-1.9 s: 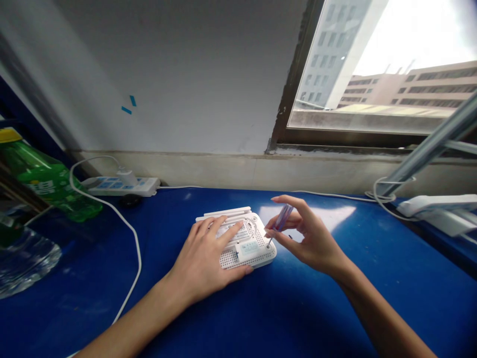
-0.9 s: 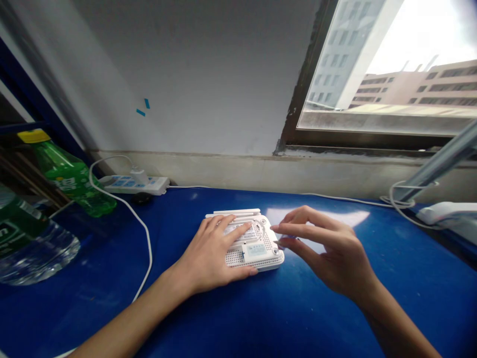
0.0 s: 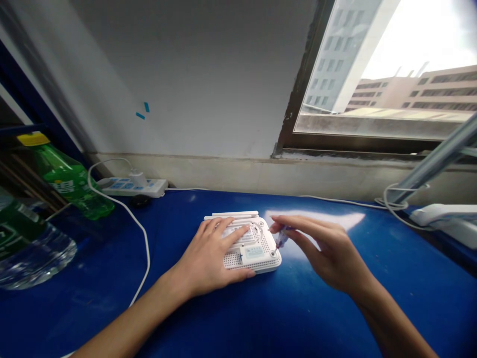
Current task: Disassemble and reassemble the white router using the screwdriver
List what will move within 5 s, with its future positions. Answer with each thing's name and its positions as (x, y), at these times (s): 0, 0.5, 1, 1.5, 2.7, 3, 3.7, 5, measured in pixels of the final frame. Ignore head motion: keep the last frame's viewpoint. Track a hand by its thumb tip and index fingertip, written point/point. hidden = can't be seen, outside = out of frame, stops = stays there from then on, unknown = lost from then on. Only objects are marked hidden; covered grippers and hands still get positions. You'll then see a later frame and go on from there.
right hand: (290, 234)/(274, 217) (287, 238)/(269, 219) (278, 242)/(266, 228) (283, 247)/(287, 257) (285, 248)/(271, 245) (272, 236)/(263, 218) (275, 237)/(275, 213) (284, 233)/(275, 220)

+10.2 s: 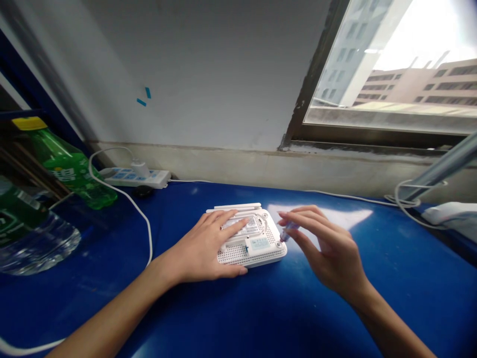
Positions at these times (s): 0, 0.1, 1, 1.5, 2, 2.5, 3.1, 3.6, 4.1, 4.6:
screwdriver with clear purple handle: (288, 232) (289, 232) (287, 227) (288, 227) (286, 226) (287, 234) (288, 228) (287, 233) (330, 211) (319, 216)
right hand: (290, 230)/(280, 214) (288, 230)/(281, 219) (287, 231)/(279, 206) (286, 234)/(281, 208) (284, 233)/(280, 210) (288, 242)/(279, 223) (283, 236)/(283, 213) (284, 240)/(280, 221) (311, 212)/(322, 204) (308, 219)/(316, 206)

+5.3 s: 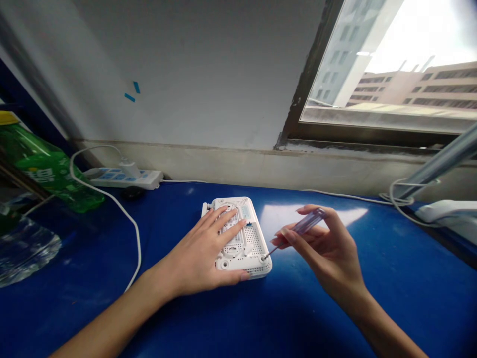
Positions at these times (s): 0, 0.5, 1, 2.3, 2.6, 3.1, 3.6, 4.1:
screwdriver with clear purple handle: (297, 231) (299, 231) (297, 232) (289, 234) (286, 226) (288, 226) (290, 225) (271, 245)
right hand: (286, 232)/(299, 216) (286, 236)/(297, 217) (283, 238)/(294, 218) (278, 242)/(291, 208) (276, 227)/(289, 206) (278, 221)/(290, 211) (283, 220)/(294, 207) (267, 258)/(263, 226)

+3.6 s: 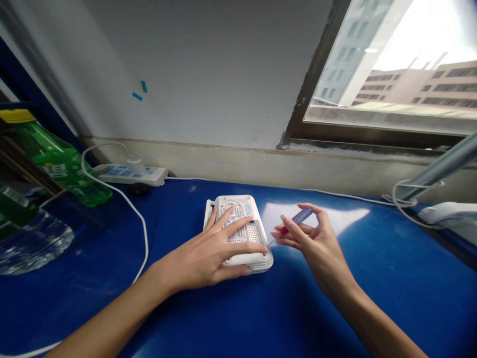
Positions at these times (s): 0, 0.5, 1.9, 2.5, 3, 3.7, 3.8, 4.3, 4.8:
screwdriver with clear purple handle: (292, 223) (273, 240) (284, 243) (285, 248) (286, 250) (281, 250) (282, 251) (286, 250) (282, 245)
left hand: (249, 272)/(269, 253) (251, 276)/(261, 235) (254, 283)/(260, 231) (255, 282)/(261, 230) (255, 282)/(261, 230) (256, 284)/(260, 229) (256, 283)/(260, 230) (256, 284)/(258, 224) (257, 284)/(258, 223)
right hand: (285, 217)/(296, 205) (270, 253)/(266, 222) (292, 244)/(276, 222) (291, 244)/(280, 236) (288, 243)/(281, 237) (289, 247)/(272, 232) (281, 252)/(274, 242) (287, 246)/(278, 234) (288, 247)/(273, 226)

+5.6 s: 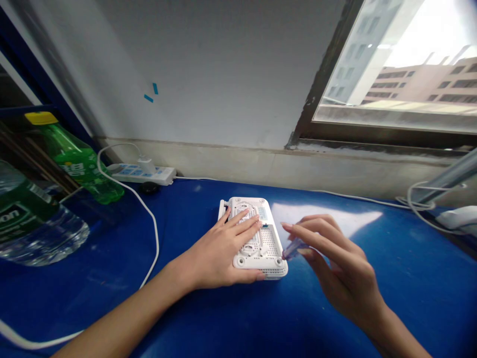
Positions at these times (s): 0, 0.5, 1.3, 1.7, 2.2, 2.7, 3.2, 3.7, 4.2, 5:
right hand: (297, 247)/(284, 228) (303, 245)/(284, 224) (299, 247)/(283, 229) (297, 250)/(284, 233) (294, 249)/(281, 232) (290, 250)/(279, 231) (286, 249)/(279, 229) (280, 258)/(287, 286) (281, 255)/(297, 279) (304, 262)/(301, 273)

